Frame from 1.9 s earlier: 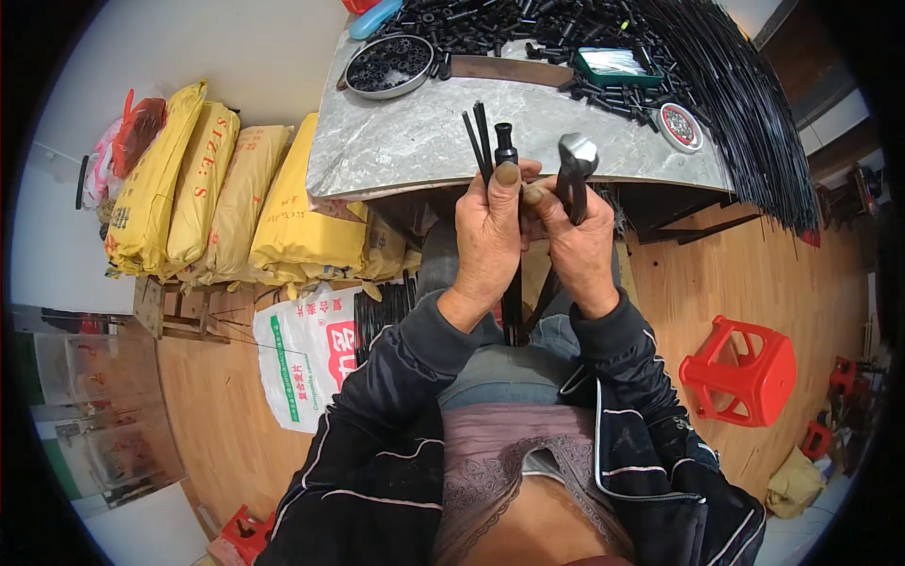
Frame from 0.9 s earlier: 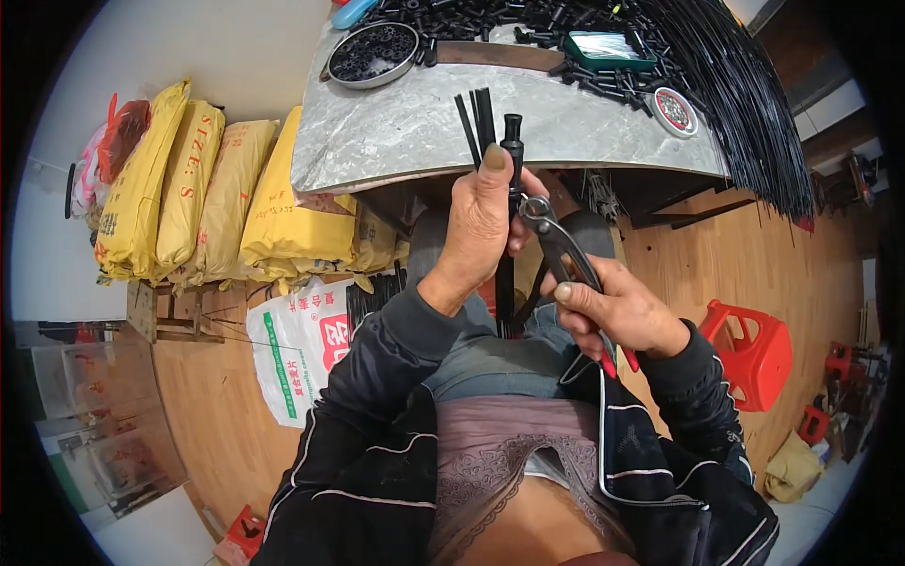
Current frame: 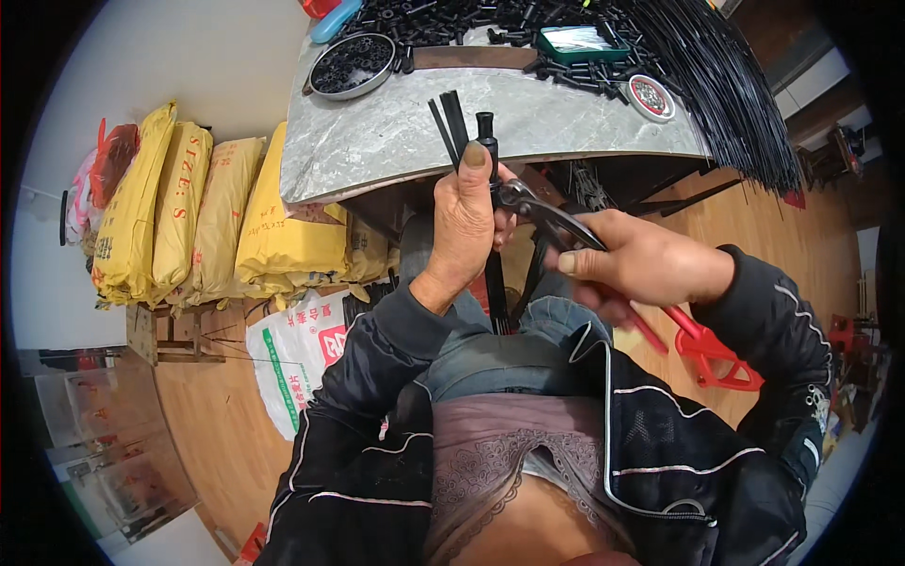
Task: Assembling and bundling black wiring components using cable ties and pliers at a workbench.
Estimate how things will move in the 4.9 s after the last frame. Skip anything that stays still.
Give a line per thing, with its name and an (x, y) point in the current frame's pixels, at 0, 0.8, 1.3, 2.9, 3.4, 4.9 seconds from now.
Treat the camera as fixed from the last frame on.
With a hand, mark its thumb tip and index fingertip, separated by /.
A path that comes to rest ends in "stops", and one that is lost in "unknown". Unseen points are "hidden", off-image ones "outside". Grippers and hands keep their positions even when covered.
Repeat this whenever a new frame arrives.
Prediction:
red-handled pliers: (580, 243) (582, 253) (572, 247) (544, 109) (548, 118) (548, 118)
bundle of thin black rods: (492, 252) (493, 247) (497, 248) (347, 125) (571, 215) (520, 259)
left hand: (470, 146)/(514, 189) (479, 142)/(530, 192) (480, 144)/(521, 193) (292, 39)/(322, 70) (371, 166)/(415, 176) (533, 197)/(513, 210)
right hand: (563, 257)/(559, 265) (578, 258)/(551, 273) (550, 264)/(572, 277) (518, 123)/(544, 102) (675, 215)/(643, 208) (525, 222)/(526, 219)

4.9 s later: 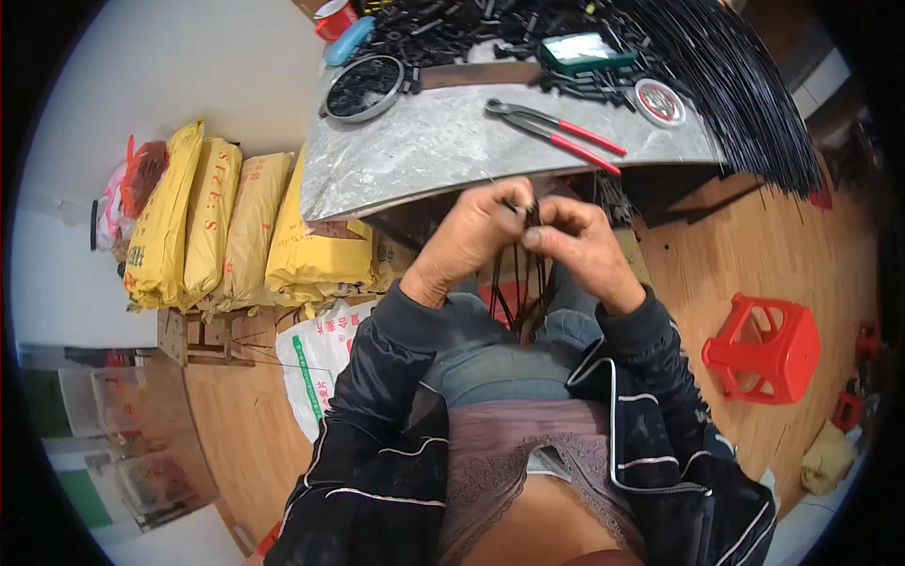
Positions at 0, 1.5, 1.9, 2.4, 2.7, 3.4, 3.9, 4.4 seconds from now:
bundle of thin black rods: (523, 276) (484, 216) (487, 212) (497, 222) stops
left hand: (535, 216)/(517, 228) (391, 72)/(381, 65) (443, 120)/(466, 115) (455, 127)/(471, 124) stops
right hand: (528, 240)/(531, 237) (484, 186)/(484, 194) (483, 185)/(484, 196) (489, 196)/(491, 206) (488, 195)/(491, 206) stops

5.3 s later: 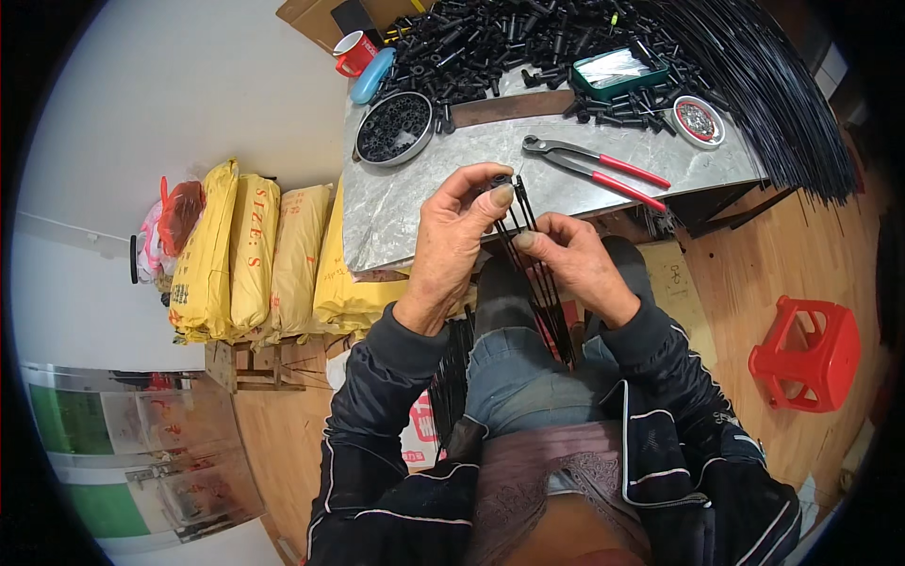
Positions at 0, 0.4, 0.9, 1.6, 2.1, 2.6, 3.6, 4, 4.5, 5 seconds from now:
bundle of thin black rods: (539, 275) (543, 278) (554, 288) (563, 292) (565, 307) (568, 318) (556, 305) (556, 317) (556, 321) (534, 316)
round black plastic cap: (501, 183) (507, 185) (521, 201) (530, 201) (547, 228) (550, 250) (527, 228) (523, 246) (527, 256) (489, 231)
left hand: (508, 191)/(508, 173) (514, 196)/(515, 172) (524, 215)/(525, 186) (530, 216)/(534, 183) (533, 242)/(550, 211) (540, 257)/(574, 229) (544, 244)/(542, 225) (557, 268)/(549, 254) (562, 283)/(552, 271) (465, 215)/(504, 240)
right hand: (522, 236)/(527, 251) (536, 228)/(537, 233) (530, 243)/(539, 259) (539, 260)/(549, 269) (553, 252)/(555, 266) (550, 268)/(566, 283) (548, 258)/(551, 258) (547, 272)/(553, 284) (549, 282)/(551, 294) (552, 253)/(553, 223)

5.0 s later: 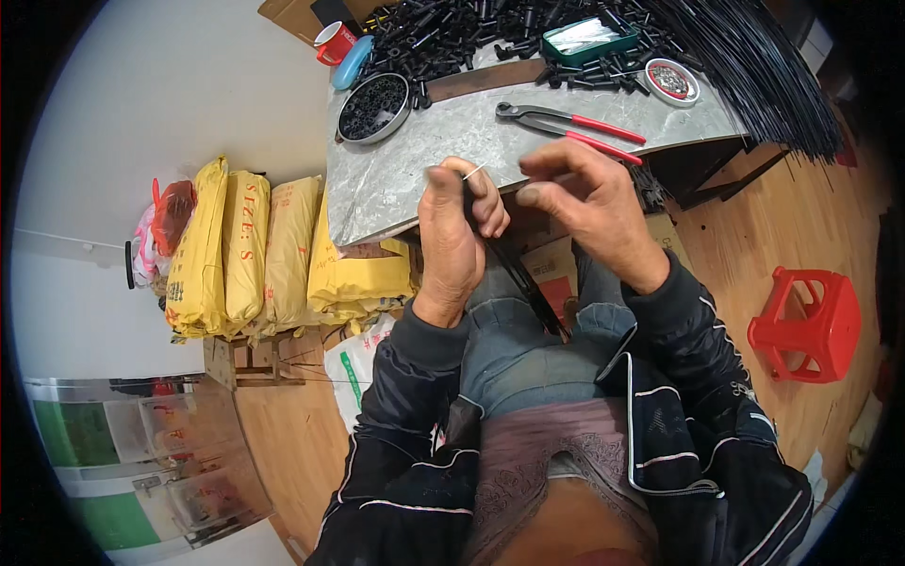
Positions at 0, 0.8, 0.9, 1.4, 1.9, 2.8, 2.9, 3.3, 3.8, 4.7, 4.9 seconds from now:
red-handled pliers: (568, 126) (561, 122) (568, 125) (570, 148) (563, 181) (559, 215) (553, 223) (558, 224) (564, 216) (553, 269) (600, 189)
bundle of thin black rods: (512, 263) (497, 254) (500, 248) (493, 257) (495, 265) (486, 281) (480, 284) (482, 286) (486, 294) (494, 275) (492, 260)
round black plastic cap: (461, 181) (444, 182) (452, 179) (465, 185) (468, 185) (474, 205) (463, 202) (466, 212) (478, 217) (485, 215) (468, 218)
left hand: (436, 165)/(478, 192) (400, 158)/(459, 193) (404, 158)/(468, 189) (422, 165)/(495, 188) (425, 160)/(499, 178) (432, 178)/(498, 205) (427, 183)/(494, 206) (428, 187)/(496, 213) (444, 187)/(503, 222) (452, 182)/(504, 212) (433, 186)/(490, 218)
right hand: (527, 203)/(526, 174) (554, 141)/(563, 123) (571, 141)/(580, 123) (582, 174)/(595, 153) (604, 187)/(594, 172) (584, 232)/(570, 206) (573, 244)/(568, 235) (581, 258)/(571, 233) (586, 238)/(572, 210) (549, 284)/(572, 308) (615, 185)/(611, 172)

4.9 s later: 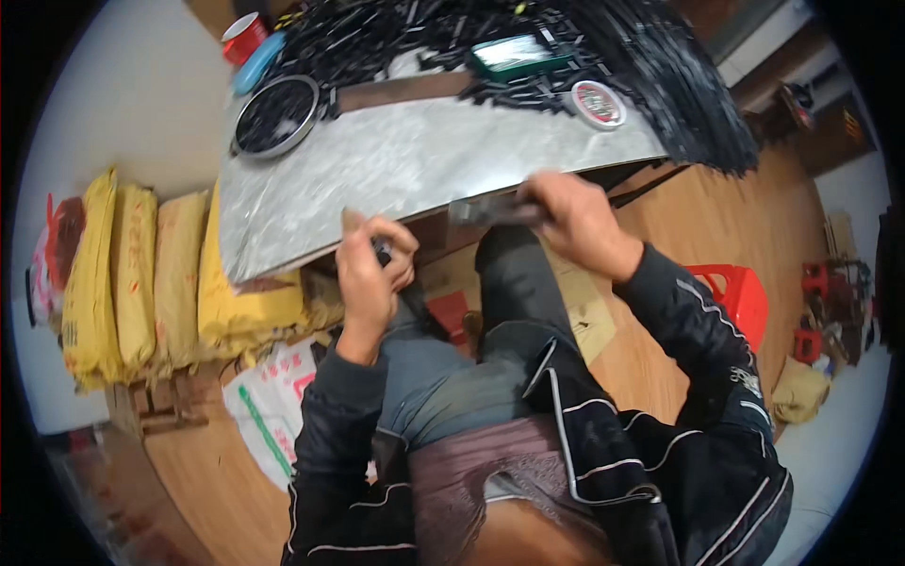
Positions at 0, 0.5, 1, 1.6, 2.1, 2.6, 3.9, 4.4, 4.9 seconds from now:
red-handled pliers: (520, 212) (571, 82) (600, 62) (437, 179) (393, 204) (409, 202) hidden (421, 203) (422, 218)
bundle of thin black rods: (410, 297) (430, 295) (440, 292) (393, 316) (379, 325) (386, 320) (392, 329) (397, 329) (400, 328)
round black plastic cap: (380, 250) (397, 242) (409, 235) (360, 249) (350, 257) (359, 253) (374, 251) (377, 250) hidden
left hand: (340, 214)/(403, 249) (362, 203)/(426, 236) (369, 196)/(433, 231) (346, 257)/(385, 211) (322, 264)/(366, 216) (334, 260)/(374, 211) (349, 255)/(387, 212) (359, 253)/(390, 211) (357, 243)/(395, 218)
right hand: (537, 209)/(533, 195) (585, 97)/(594, 94) (594, 80)/(602, 90) (404, 202)/(408, 228) (363, 235)/(374, 248) (374, 228)/(381, 244) unknown

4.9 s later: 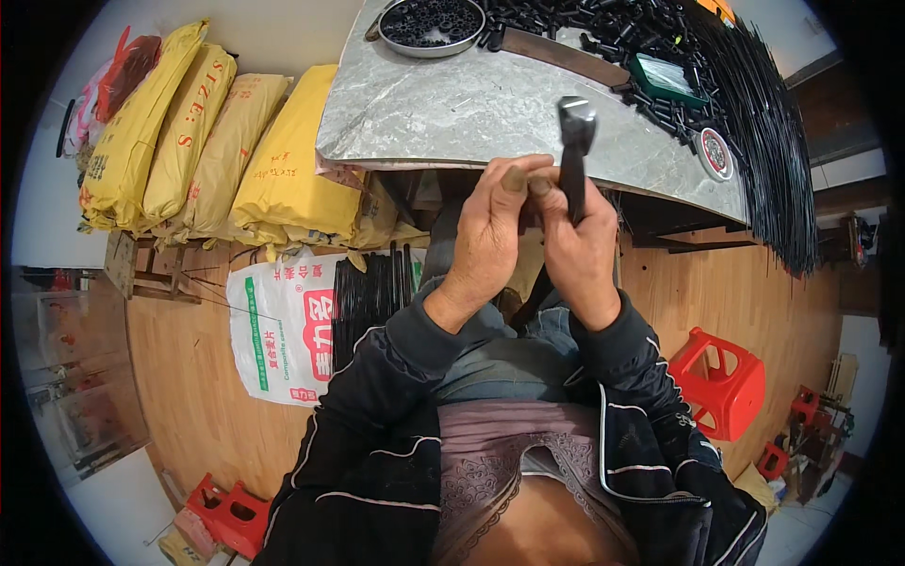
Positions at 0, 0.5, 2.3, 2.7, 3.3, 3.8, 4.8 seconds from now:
red-handled pliers: (573, 177) (528, 224) (588, 297) (583, 260) (607, 278) (616, 136) (625, 143)
bundle of thin black rods: (512, 269) (497, 286) (512, 286) (519, 289) (516, 297) (321, 137) (400, 289)
left hand: (516, 169)/(545, 165) (474, 155)/(528, 190) (514, 158)/(557, 226) (513, 163)/(552, 226) (527, 171)/(553, 228) unknown
right hand: (540, 185)/(531, 180) (516, 233)/(513, 179) (582, 311)/(551, 295) (584, 286)/(583, 266) (597, 297)/(588, 293) (605, 151)/(618, 133) (734, 138)/(738, 140)

